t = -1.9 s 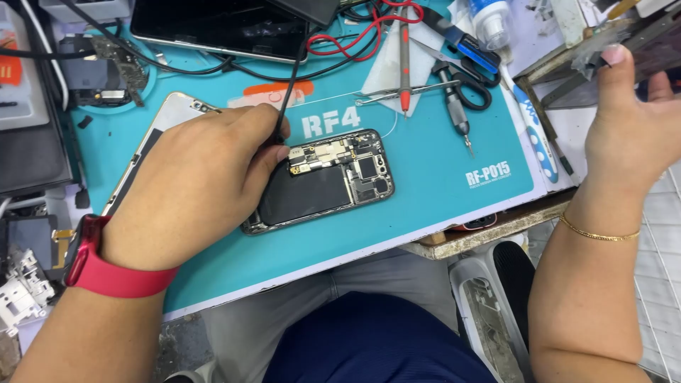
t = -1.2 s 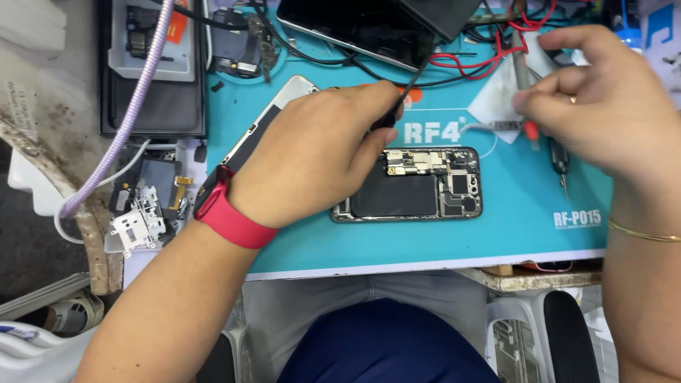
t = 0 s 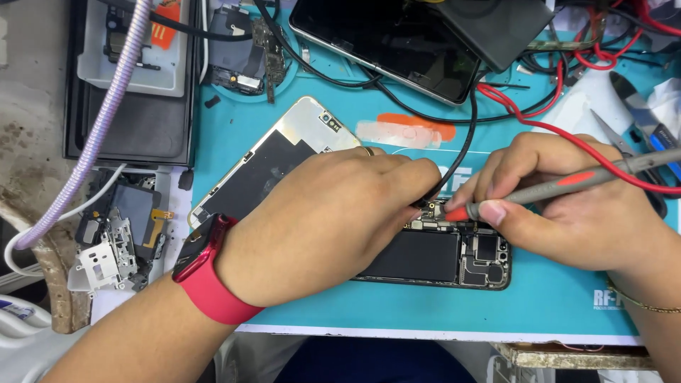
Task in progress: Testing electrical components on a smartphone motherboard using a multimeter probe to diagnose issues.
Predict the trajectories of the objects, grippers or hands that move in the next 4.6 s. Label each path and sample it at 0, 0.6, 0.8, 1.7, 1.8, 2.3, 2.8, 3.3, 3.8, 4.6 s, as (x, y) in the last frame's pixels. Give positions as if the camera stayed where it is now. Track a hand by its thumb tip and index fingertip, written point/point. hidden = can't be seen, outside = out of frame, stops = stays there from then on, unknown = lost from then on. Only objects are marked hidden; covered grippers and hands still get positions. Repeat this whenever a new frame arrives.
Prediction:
gray and red multimeter probe: (576, 180) (577, 173) (578, 155) (581, 160) (579, 160) (578, 165) (583, 170) (579, 173) (574, 171) (580, 168)
black multimeter probe: (421, 201) (420, 201) (449, 202) (425, 201) (425, 201) (424, 195) (420, 193) (417, 193) stops
left hand: (409, 209)/(395, 209) (414, 211)/(401, 212) (411, 208)/(409, 211) (401, 199)/(408, 206) (402, 197)/(405, 207) (405, 201)/(402, 201) (401, 201)/(402, 196) (406, 203)/(406, 194) (402, 201)/(407, 196) (397, 202)/(409, 194)
right hand: (484, 205)/(503, 204) (487, 204)/(507, 201) (486, 195)/(504, 192) (489, 198)/(509, 193) (488, 199)/(507, 193) (484, 202)/(500, 198) (480, 201)/(478, 205) (479, 202)/(475, 207) (477, 200)/(473, 204) (477, 198)/(473, 198)

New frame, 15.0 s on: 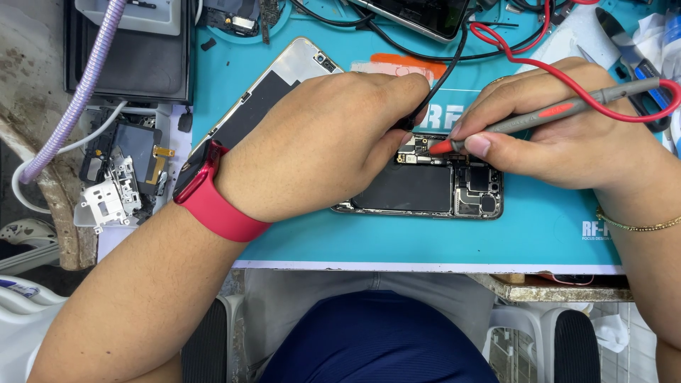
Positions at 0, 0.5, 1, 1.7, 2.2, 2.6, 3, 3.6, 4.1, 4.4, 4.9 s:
left hand: (395, 129)/(394, 125) (394, 129)/(394, 125) (394, 131)/(392, 124) (409, 138)/(400, 134) (407, 135)/(400, 135) (408, 135)/(400, 135) (399, 133)/(393, 133) stops

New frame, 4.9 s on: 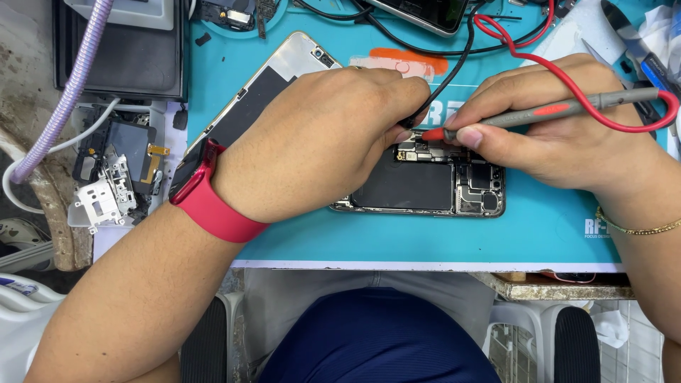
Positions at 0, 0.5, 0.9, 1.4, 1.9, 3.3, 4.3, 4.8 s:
gray and red multimeter probe: (549, 110) (550, 110) (551, 108) (554, 106) (564, 98) (543, 118) (569, 94) (554, 104)
right hand: (457, 133)/(458, 132) (458, 133)/(457, 132) (461, 130)/(460, 129) (462, 126)/(460, 122) (469, 115)/(480, 106) (454, 134)/(463, 130) (472, 115)/(490, 110) (459, 124)/(476, 119)

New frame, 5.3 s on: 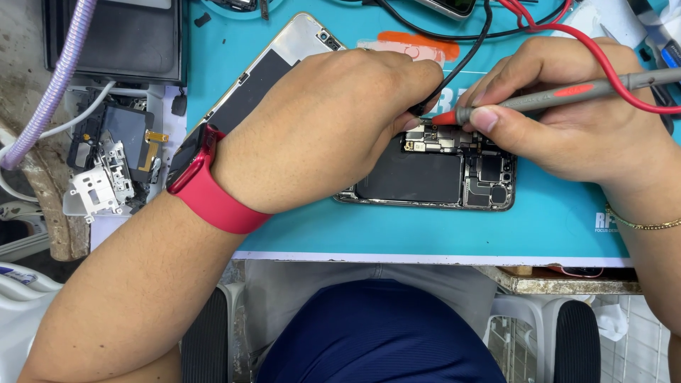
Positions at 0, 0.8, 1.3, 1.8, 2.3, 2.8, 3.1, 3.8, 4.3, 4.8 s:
gray and red multimeter probe: (571, 91) (573, 89) (575, 88) (576, 87) (641, 49) (595, 73) (579, 89) stops
right hand: (471, 112)/(486, 109) (474, 110)/(490, 104) (474, 108)/(492, 104) (478, 108)/(495, 104) (523, 75)/(542, 72) (493, 109)/(525, 100) (479, 121)/(515, 113) (473, 122)/(507, 117) stops

